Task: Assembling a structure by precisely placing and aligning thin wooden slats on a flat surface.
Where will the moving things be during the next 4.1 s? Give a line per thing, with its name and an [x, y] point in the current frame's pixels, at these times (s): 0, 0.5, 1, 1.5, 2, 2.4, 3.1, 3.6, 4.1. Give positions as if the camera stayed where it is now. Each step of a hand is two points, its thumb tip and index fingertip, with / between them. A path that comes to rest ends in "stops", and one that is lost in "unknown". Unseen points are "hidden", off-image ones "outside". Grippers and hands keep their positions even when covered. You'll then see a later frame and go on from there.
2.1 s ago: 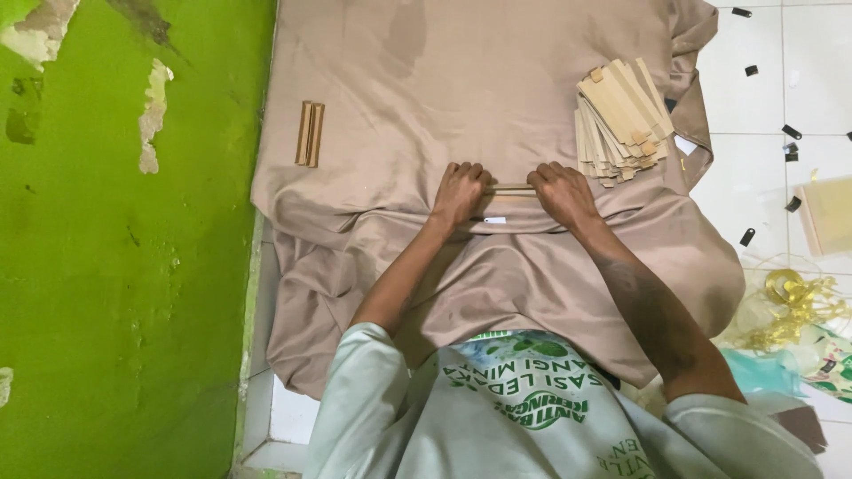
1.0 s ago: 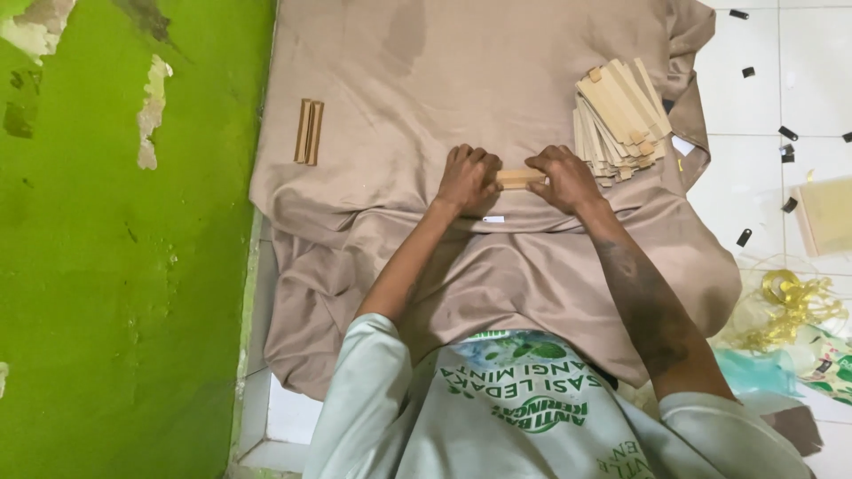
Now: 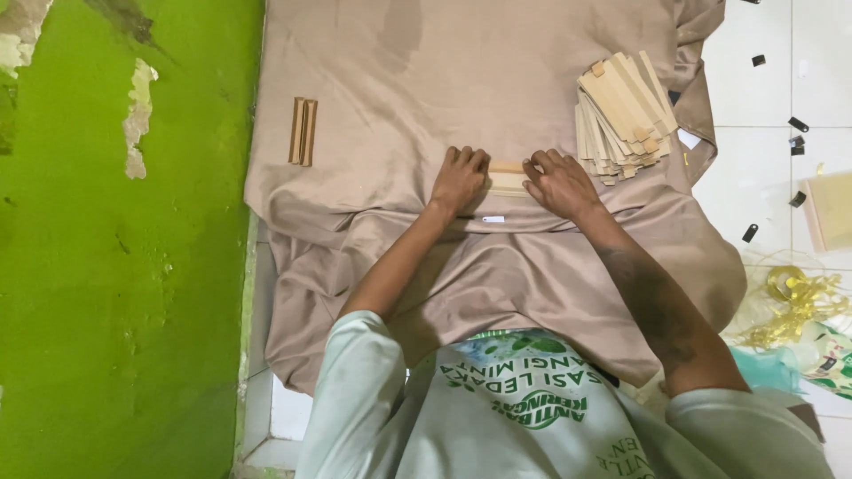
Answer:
left hand: [477, 176]/[483, 167] [480, 167]/[484, 160] [480, 173]/[479, 167] [490, 195]/[487, 190] [478, 184]/[483, 181] [477, 188]/[482, 183] [483, 182]/[483, 178] [476, 176]/[468, 155] [488, 191]/[484, 185]
right hand: [524, 183]/[526, 168] [517, 175]/[516, 169] [522, 168]/[535, 160] [521, 196]/[523, 187] [524, 190]/[524, 187] [524, 189]/[525, 183] [521, 179]/[524, 180] [516, 180]/[527, 151] [515, 189]/[517, 183]

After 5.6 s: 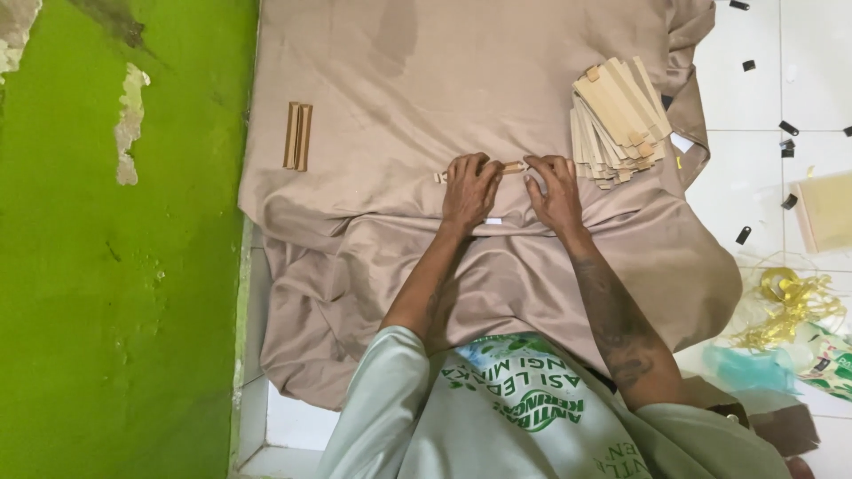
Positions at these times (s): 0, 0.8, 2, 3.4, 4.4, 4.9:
left hand: [500, 176]/[500, 167] [504, 179]/[503, 176] [503, 180]/[501, 171] [474, 176]/[483, 169] [525, 173]/[518, 169] [519, 168]/[519, 163]
right hand: [529, 177]/[525, 159] [521, 181]/[518, 174] [525, 174]/[529, 152] [539, 168]/[542, 145] [538, 172]/[535, 166] [531, 171]/[532, 164]

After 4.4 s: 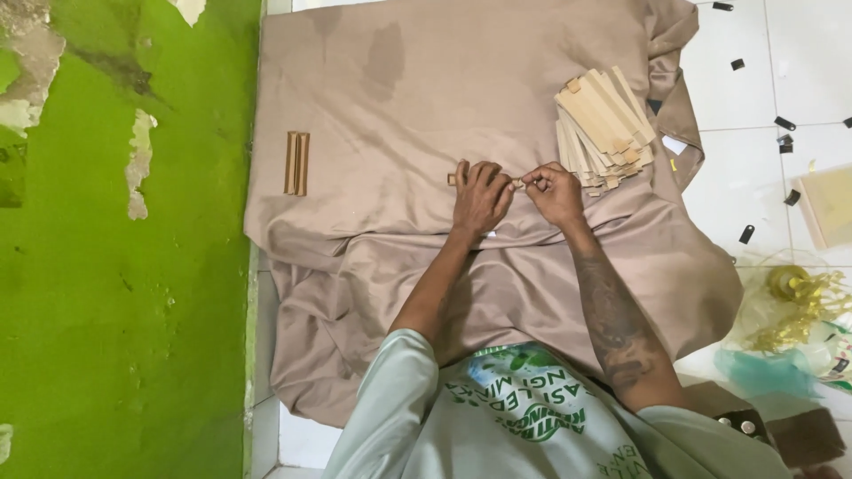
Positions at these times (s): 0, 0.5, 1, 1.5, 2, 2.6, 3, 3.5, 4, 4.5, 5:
brown cardboard folding strip: [487, 181] [488, 179] [484, 179] [484, 179] [485, 178] [481, 183] [488, 189] [500, 188] [481, 187] [321, 171] [302, 163]
left hand: [514, 187]/[507, 184] [507, 183]/[508, 178] [507, 185]/[510, 176] [509, 185]/[509, 176] [508, 186]/[509, 175] [460, 188]/[457, 180] [468, 192]/[470, 186] [501, 196]/[501, 189] [457, 194]/[455, 188] [320, 197]/[310, 196] [309, 185]/[291, 185]
right hand: [527, 185]/[523, 179] [521, 184]/[522, 177] [528, 185]/[523, 168] [517, 185]/[526, 173] [517, 178]/[523, 184] [514, 188]/[512, 176] [508, 197]/[505, 181] [503, 202]/[500, 185] [506, 199]/[501, 177] [509, 191]/[513, 172] [511, 190]/[515, 175]

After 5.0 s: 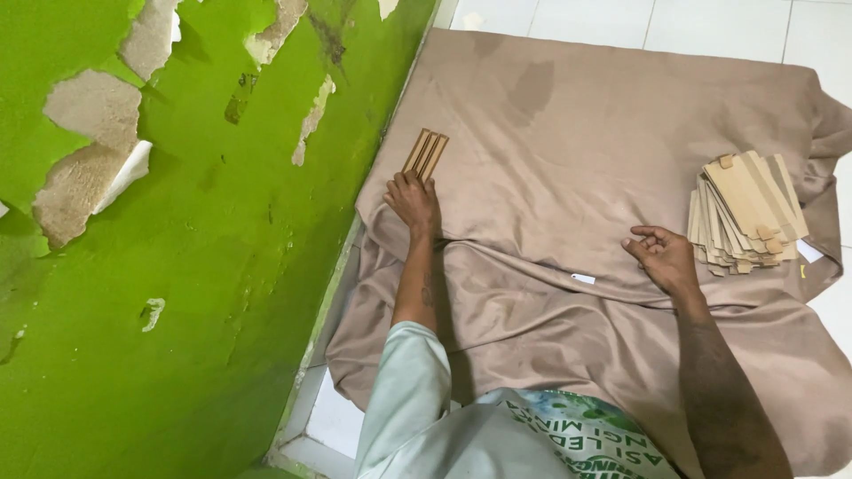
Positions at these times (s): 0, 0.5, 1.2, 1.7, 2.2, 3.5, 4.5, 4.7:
brown cardboard folding strip: [748, 196] [748, 196] [740, 189] [743, 197] [612, 215] [600, 218] stops
left hand: [430, 182]/[416, 177] [600, 222]/[578, 189] [595, 223]/[575, 193] [596, 223]/[575, 193] [595, 235]/[597, 198] [567, 234]/[564, 227] [580, 237]/[580, 230] [584, 240]/[585, 232]
right hand: [625, 243]/[632, 230] [626, 241]/[629, 229] [714, 222]/[730, 204] [727, 232]/[737, 237] [632, 236]/[625, 233] [627, 241]/[633, 235] [616, 248]/[609, 236] [611, 247]/[607, 234]

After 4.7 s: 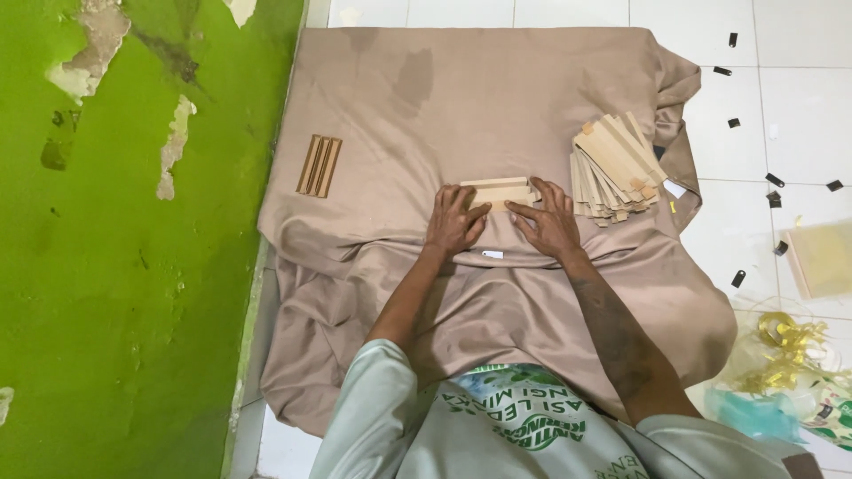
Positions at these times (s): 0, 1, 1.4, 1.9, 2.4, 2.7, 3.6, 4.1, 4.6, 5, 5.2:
left hand: [487, 218]/[487, 210] [493, 215]/[493, 208] [477, 203]/[473, 205] [483, 201]/[469, 198] [463, 200]/[449, 190] [483, 201]/[452, 190] [484, 205]/[448, 184] [455, 203]/[442, 178] [477, 198]/[445, 189] [487, 208]/[490, 191] [473, 207]/[484, 198]
right hand: [511, 220]/[506, 208] [505, 217]/[502, 209] [514, 206]/[515, 203] [496, 200]/[522, 191] [521, 199]/[530, 186] [490, 202]/[530, 186] [493, 208]/[530, 187] [516, 202]/[528, 184] [528, 188]/[526, 186] [524, 208]/[519, 182] [521, 215]/[516, 192]

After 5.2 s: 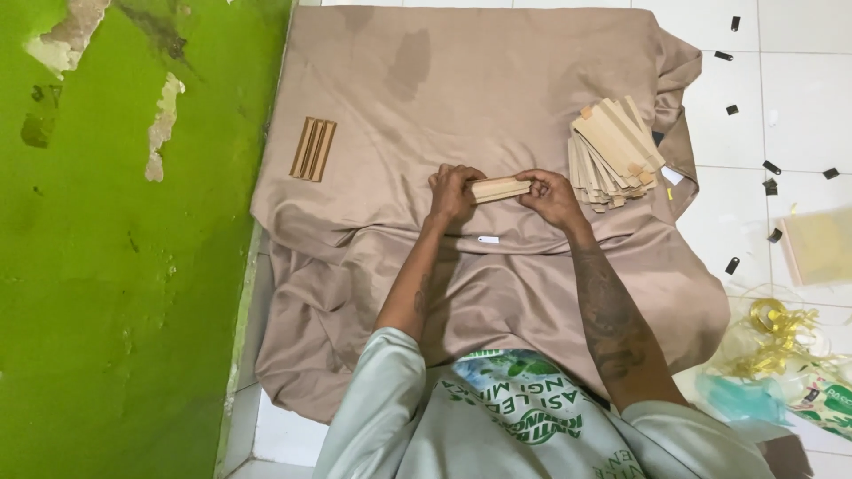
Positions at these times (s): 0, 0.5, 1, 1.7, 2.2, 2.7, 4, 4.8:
left hand: [473, 193]/[484, 183] [470, 188]/[469, 185] [485, 198]/[459, 170] [473, 192]/[472, 192] [478, 201]/[478, 199] [475, 215]/[462, 196] [473, 200]/[466, 198] [480, 201]/[459, 184]
right hand: [521, 200]/[516, 177] [519, 189]/[520, 186] [493, 190]/[534, 171] [520, 189]/[510, 186] [509, 194]/[506, 198] [513, 208]/[508, 193] [512, 201]/[516, 200] [495, 200]/[532, 184]

